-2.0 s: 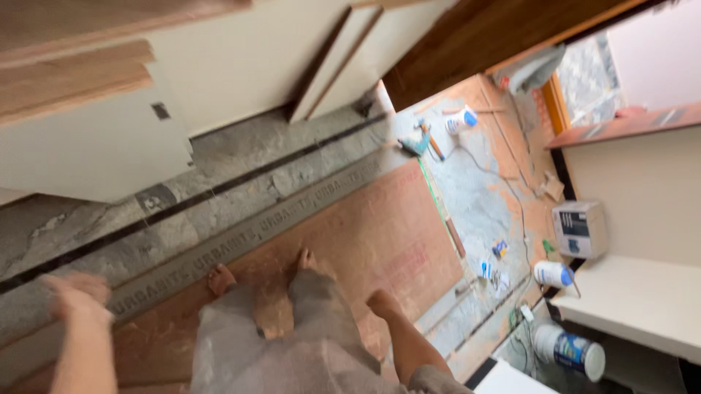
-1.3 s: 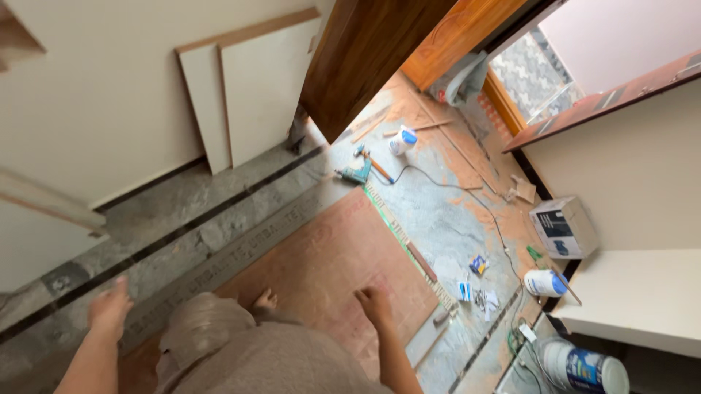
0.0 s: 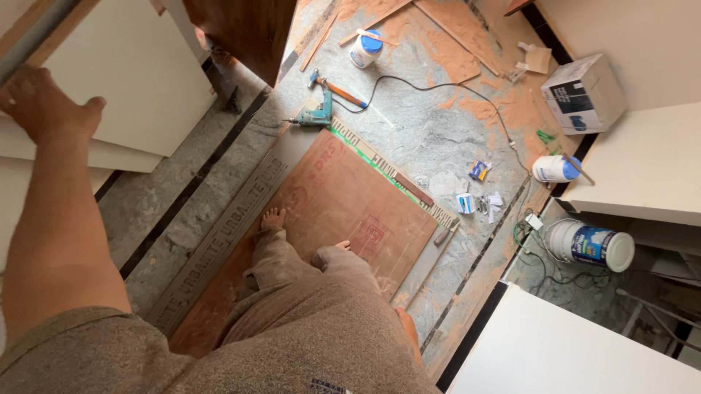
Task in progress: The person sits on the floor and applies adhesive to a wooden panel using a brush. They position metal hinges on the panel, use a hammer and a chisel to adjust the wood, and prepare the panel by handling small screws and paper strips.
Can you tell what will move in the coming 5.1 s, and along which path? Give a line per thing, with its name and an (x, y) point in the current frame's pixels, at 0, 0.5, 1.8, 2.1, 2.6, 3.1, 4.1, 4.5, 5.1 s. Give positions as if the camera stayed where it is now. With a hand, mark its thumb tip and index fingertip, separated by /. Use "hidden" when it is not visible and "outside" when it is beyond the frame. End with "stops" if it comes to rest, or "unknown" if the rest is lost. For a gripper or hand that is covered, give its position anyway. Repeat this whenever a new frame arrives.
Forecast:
white laminated wooden panel: (131, 79) (193, 104) (443, 248) (476, 246) (453, 241) (387, 207) stops
left hand: (101, 95)/(24, 50) (160, 127)/(141, 112) (457, 259)/(446, 241) (490, 263)/(478, 252) (463, 248)/(452, 242) (361, 201)/(347, 188) (337, 182)/(327, 174) (326, 275)/(309, 272) (429, 167)/(402, 174)
right hand: (385, 314)/(385, 309) (388, 320)/(388, 314) (410, 382)/(402, 382) (419, 393)/(411, 392) (420, 384)/(413, 383) (402, 379)/(393, 379) (395, 379)/(385, 385) (437, 342)/(429, 344) (521, 275)/(522, 288)

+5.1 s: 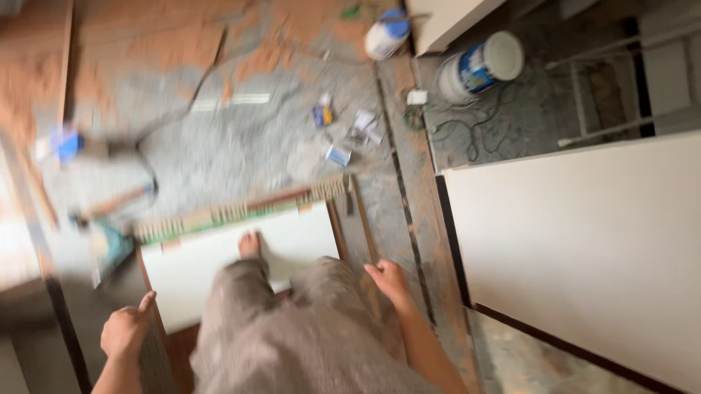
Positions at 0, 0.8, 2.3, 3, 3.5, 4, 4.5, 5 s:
pair of steel hinges: hidden hidden (332, 115) (331, 111) (333, 107) (314, 102) (350, 99) (313, 167)
small paper wrapper: hidden hidden hidden (313, 102) (313, 102) (330, 103) (347, 104) (346, 104)
left hand: (157, 288)/(143, 319) (255, 127)/(247, 126) unknown
right hand: (364, 264)/(378, 272) (292, 160)/(303, 167) (213, 191)/(213, 201) (233, 191)/(237, 203) (229, 198)/(232, 211) stops

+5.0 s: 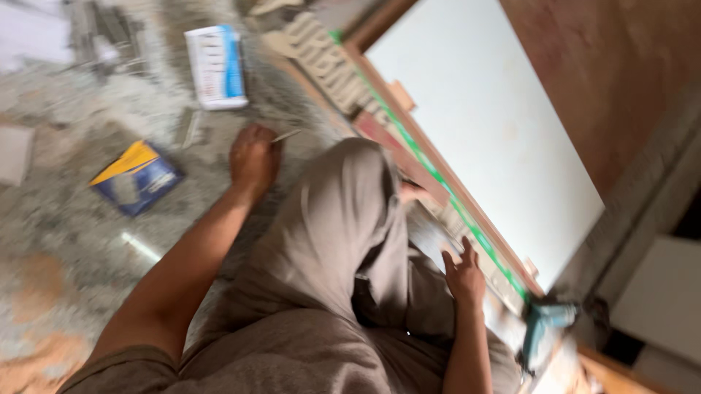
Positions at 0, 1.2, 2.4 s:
left hand: (273, 141)/(270, 142) (284, 159)/(273, 133) (280, 155)/(268, 131)
right hand: (443, 253)/(466, 237) (478, 126)/(471, 120) (388, 113)/(410, 100)

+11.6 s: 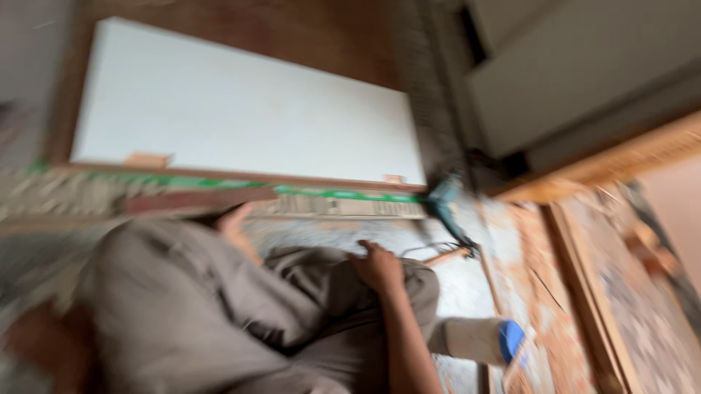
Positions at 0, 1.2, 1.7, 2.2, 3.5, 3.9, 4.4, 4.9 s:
pair of steel hinges: hidden hidden hidden (79, 283) (71, 303) (86, 324) stops
right hand: (348, 254)/(360, 242) (352, 257)/(364, 243) (347, 267)/(362, 256) (341, 273)/(353, 255) (341, 254)/(353, 239) stops

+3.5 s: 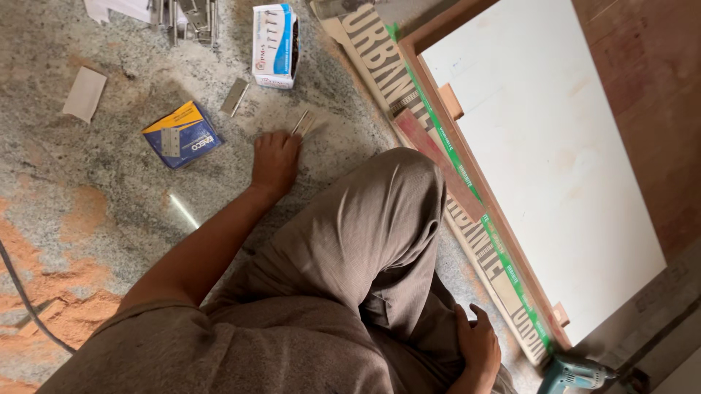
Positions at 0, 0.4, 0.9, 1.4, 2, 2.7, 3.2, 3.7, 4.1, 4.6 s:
pair of steel hinges: (303, 125) (295, 145) stops
steel hinge: (234, 97) (237, 87) (238, 78) (248, 79) (206, 64) hidden hidden hidden hidden hidden
steel hinge: hidden hidden hidden hidden hidden hidden (178, 40) (277, 45) (308, 94) hidden
left hand: (297, 147)/(299, 137) (249, 98)/(242, 84) (232, 73)/(232, 70) (246, 81)/(240, 56) (214, 68)/(210, 58) unknown

